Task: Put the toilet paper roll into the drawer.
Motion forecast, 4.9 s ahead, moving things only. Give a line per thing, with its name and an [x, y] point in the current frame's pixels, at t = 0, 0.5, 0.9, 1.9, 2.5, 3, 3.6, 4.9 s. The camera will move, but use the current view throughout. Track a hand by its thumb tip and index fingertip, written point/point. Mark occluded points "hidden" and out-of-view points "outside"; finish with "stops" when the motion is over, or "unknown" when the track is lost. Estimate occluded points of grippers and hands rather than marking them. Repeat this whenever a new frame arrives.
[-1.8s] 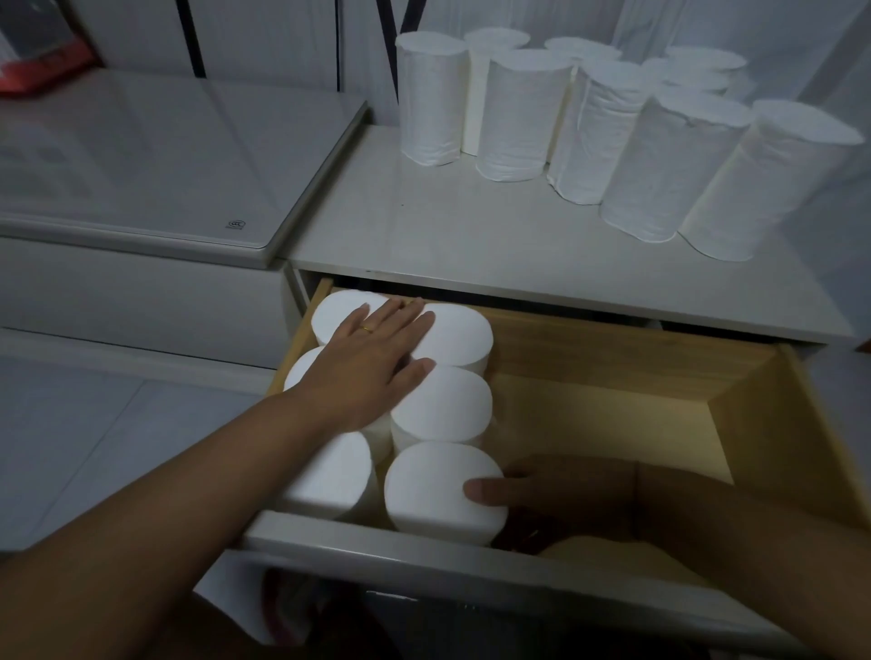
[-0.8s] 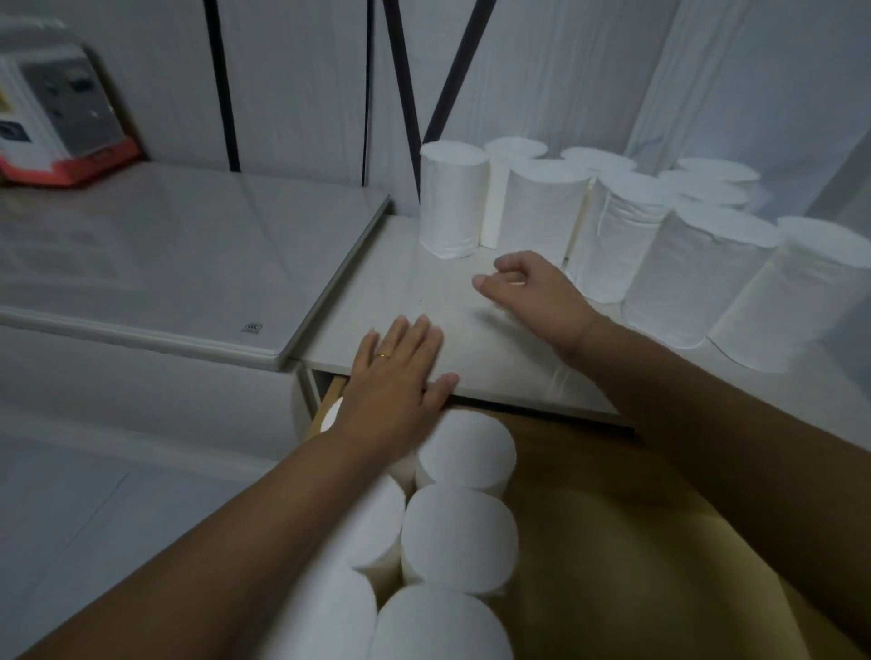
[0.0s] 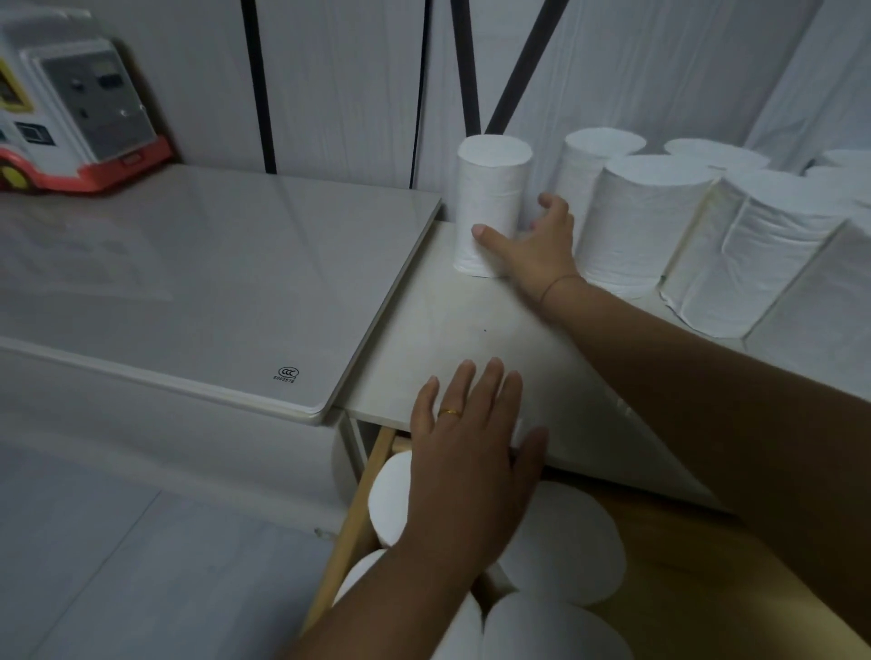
white toilet paper roll: [490, 204] [489, 208] [513, 253] [548, 285] [796, 493] [733, 633] [678, 593] [678, 593]
left hand: [541, 419]/[518, 374] [536, 420]/[515, 376] [541, 423]/[518, 368] [538, 432]/[520, 374] [626, 565]/[606, 450] outside/[650, 533] outside/[653, 538] [609, 467]/[592, 392]
right hand: [475, 226]/[539, 194] [457, 232]/[522, 175] [478, 287]/[531, 222] [511, 321]/[581, 241] [767, 597]/[800, 422] outside/[729, 555] [744, 643]/[727, 593] [691, 351]/[723, 299]

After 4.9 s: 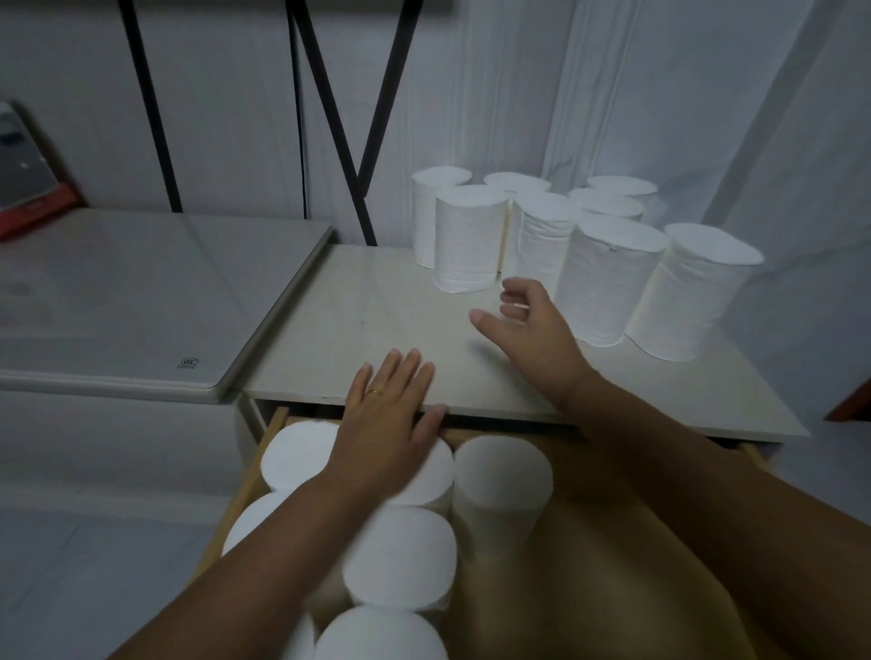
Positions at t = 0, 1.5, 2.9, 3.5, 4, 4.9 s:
white toilet paper roll: [470, 240] [457, 255] [597, 528] [588, 544] [558, 585] [501, 572]
left hand: [438, 400]/[431, 353] [441, 399]/[429, 360] [502, 510]/[502, 440] [500, 509]/[502, 441] [500, 508]/[502, 440] [499, 500]/[500, 436]
right hand: [471, 310]/[499, 278] [423, 270]/[482, 237] [576, 586]/[592, 485] [607, 528]/[579, 469] [573, 561]/[564, 540] [520, 543]/[512, 551]

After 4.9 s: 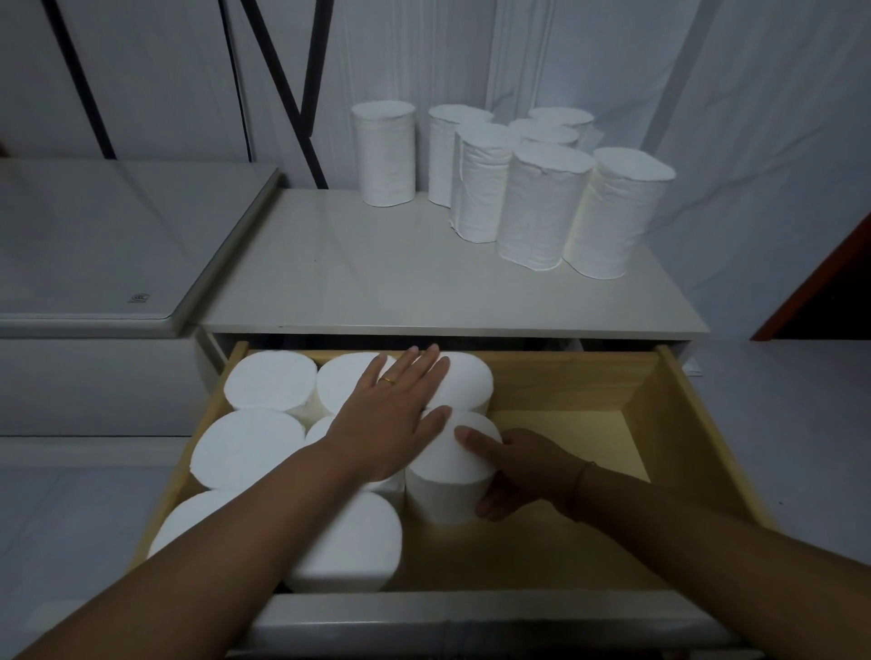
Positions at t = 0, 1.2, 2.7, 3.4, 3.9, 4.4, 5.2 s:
white toilet paper roll: [385, 154] [384, 150] [461, 272] [563, 381] [532, 421] [538, 425] [544, 522]
left hand: [445, 402]/[446, 349] [376, 255]/[357, 227] [407, 330]/[391, 284] [446, 400]/[440, 347] stops
right hand: [461, 432]/[461, 447] [353, 170]/[417, 143] [426, 306]/[479, 231] [542, 438]/[569, 340] [523, 471]/[528, 374] [569, 442]/[531, 378] [558, 498]/[553, 499]

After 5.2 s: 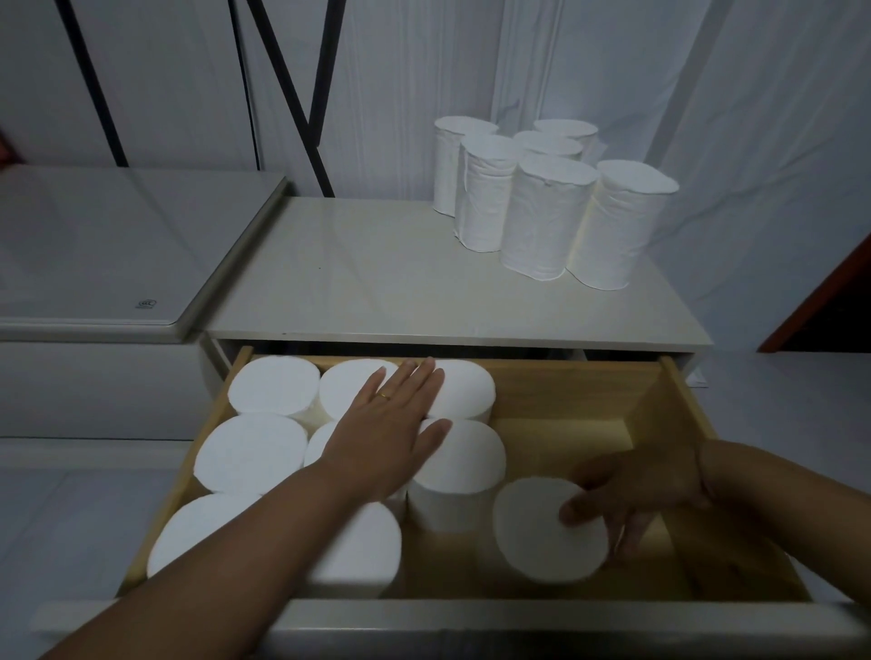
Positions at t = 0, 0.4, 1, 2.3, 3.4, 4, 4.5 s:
white toilet paper roll: [544, 533] [478, 549] [455, 544] stops
white toilet paper roll: [547, 218] [547, 218] [547, 218] [542, 224] [530, 253] [579, 323] [559, 426]
left hand: [447, 416]/[442, 362] [445, 417]/[441, 362] [453, 403]/[447, 347] [470, 366]/[460, 312] stops
right hand: [558, 510]/[553, 511] [501, 529]/[486, 521] [526, 400]/[526, 419] [514, 176]/[547, 153] [534, 260]/[518, 171] [584, 347]/[582, 230] [551, 454]/[561, 364]

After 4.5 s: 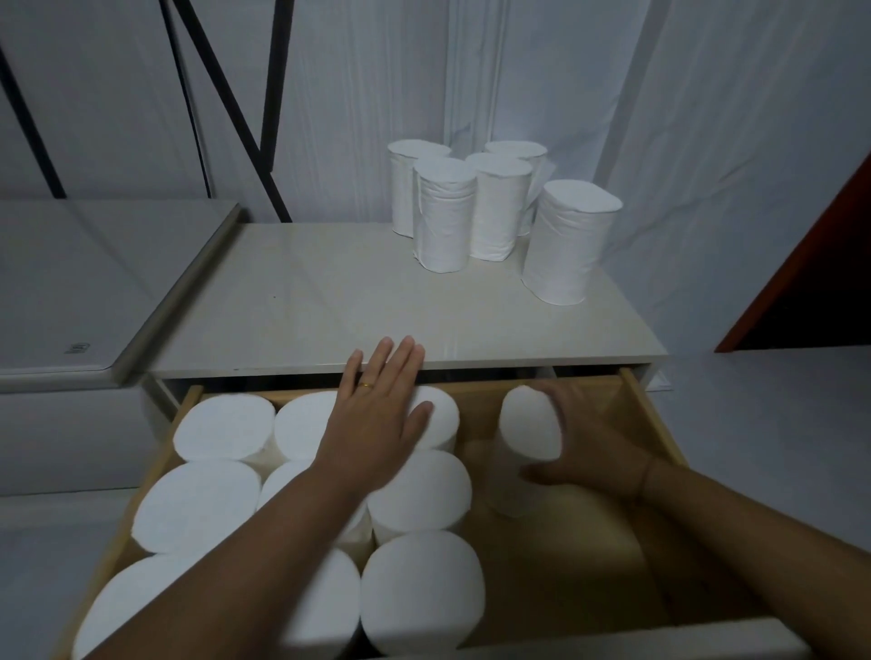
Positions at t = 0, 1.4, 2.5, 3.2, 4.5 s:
white toilet paper roll: [524, 446] [493, 433] [502, 422] stops
white toilet paper roll: [568, 242] [568, 242] [549, 242] [619, 337] [572, 454]
left hand: [432, 396]/[419, 343] [460, 445]/[474, 395] [472, 419]/[462, 357] [475, 430]/[478, 371] [476, 433]/[484, 390]
right hand: [518, 476]/[523, 383] [486, 459]/[504, 377] [531, 243]/[599, 196] [603, 366]/[629, 266] [572, 461]/[550, 394]

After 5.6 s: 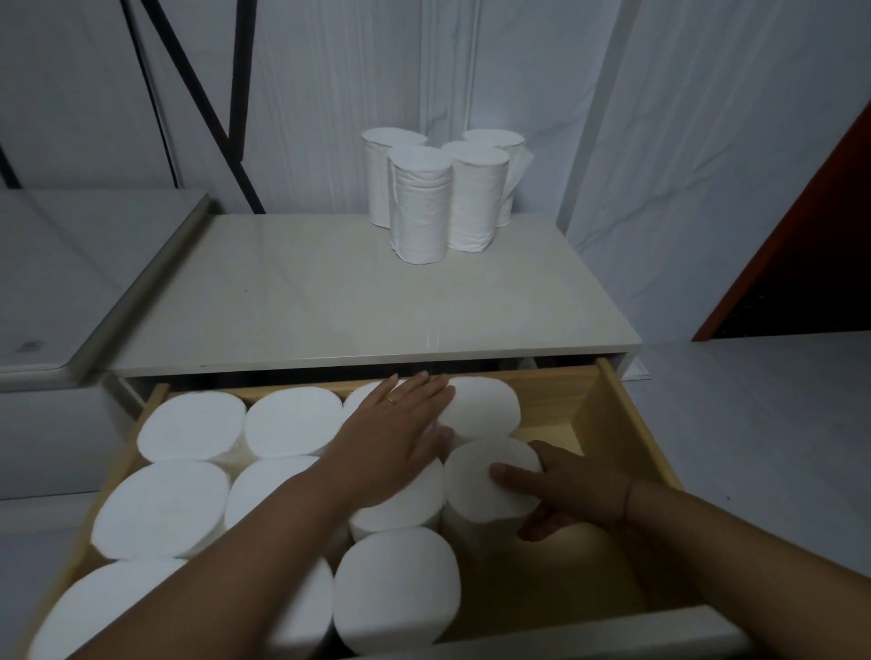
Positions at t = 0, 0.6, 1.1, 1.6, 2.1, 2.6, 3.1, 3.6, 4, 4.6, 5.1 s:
wrinkled white toilet paper roll: [421, 205] [421, 205] [421, 205] [412, 211] [471, 269] [609, 359] [555, 414] [549, 435] [561, 457] [579, 483] [593, 519]
left hand: [448, 423]/[457, 381] [379, 354]/[364, 317] [374, 351]/[361, 316] [375, 352]/[362, 320] [387, 364]/[371, 325] [463, 431]/[457, 375] [462, 430]/[456, 378] [460, 431]/[457, 377] [463, 430]/[457, 379] [510, 540]/[525, 445] [520, 524]/[507, 442]
right hand: [493, 471]/[488, 458] [437, 268]/[463, 244] [396, 224]/[439, 200] [377, 214]/[431, 168] [445, 289]/[480, 213] [592, 402]/[603, 307] [555, 459]/[561, 352] [556, 460]/[543, 371] [548, 437]/[540, 407] [564, 457]/[543, 427] [580, 484]/[567, 467]

